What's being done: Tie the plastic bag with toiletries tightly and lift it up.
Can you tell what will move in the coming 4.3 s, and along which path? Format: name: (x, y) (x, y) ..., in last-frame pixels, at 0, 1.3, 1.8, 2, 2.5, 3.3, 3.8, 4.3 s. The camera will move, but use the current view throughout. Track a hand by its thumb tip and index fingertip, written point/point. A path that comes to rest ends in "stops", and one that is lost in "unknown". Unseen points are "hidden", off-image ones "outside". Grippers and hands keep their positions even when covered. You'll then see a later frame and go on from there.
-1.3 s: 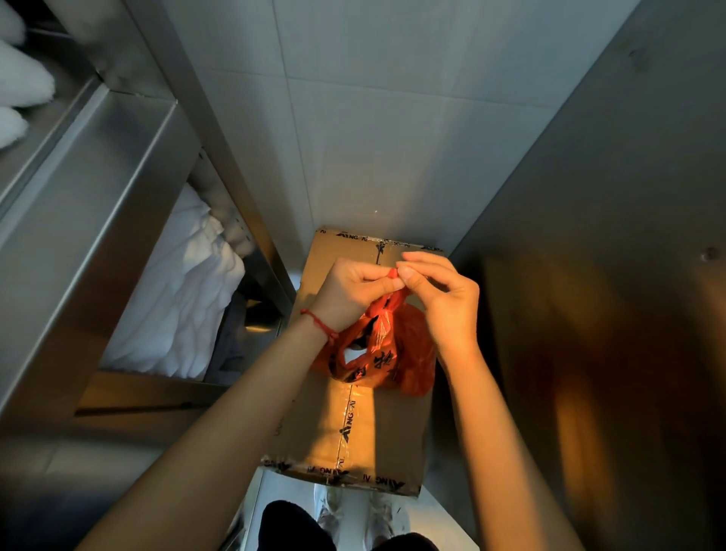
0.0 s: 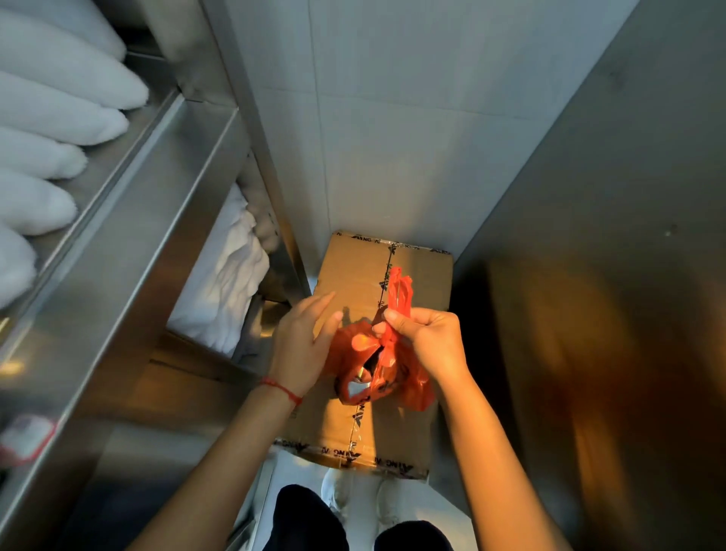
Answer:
red plastic bag with toiletries: (380, 361) outside outside outside hidden hidden hidden hidden
left hand: (338, 310)/(335, 293) outside unknown
right hand: (381, 313)/(378, 323) outside outside unknown

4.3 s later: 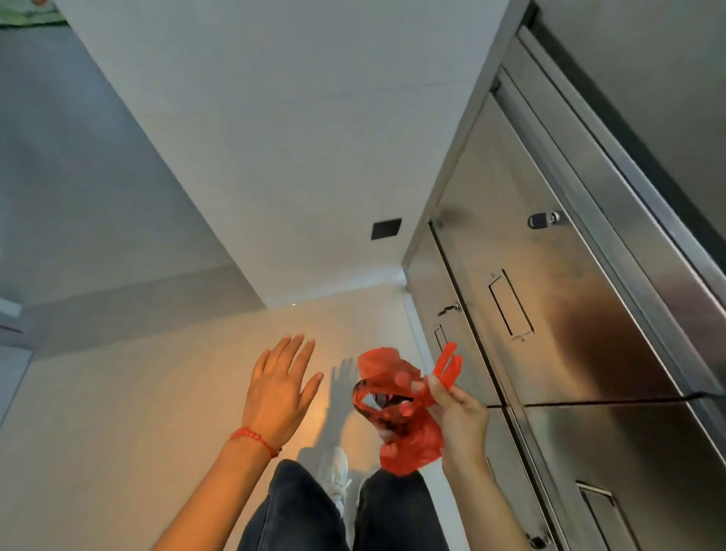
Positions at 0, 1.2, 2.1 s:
red plastic bag with toiletries: (399, 409) (350, 296) (349, 294)
left hand: (319, 365)/(308, 352) (320, 297)/(315, 296) (327, 299)/(321, 299)
right hand: (423, 377)/(417, 379) (360, 288)/(358, 287) (359, 288)/(360, 287)

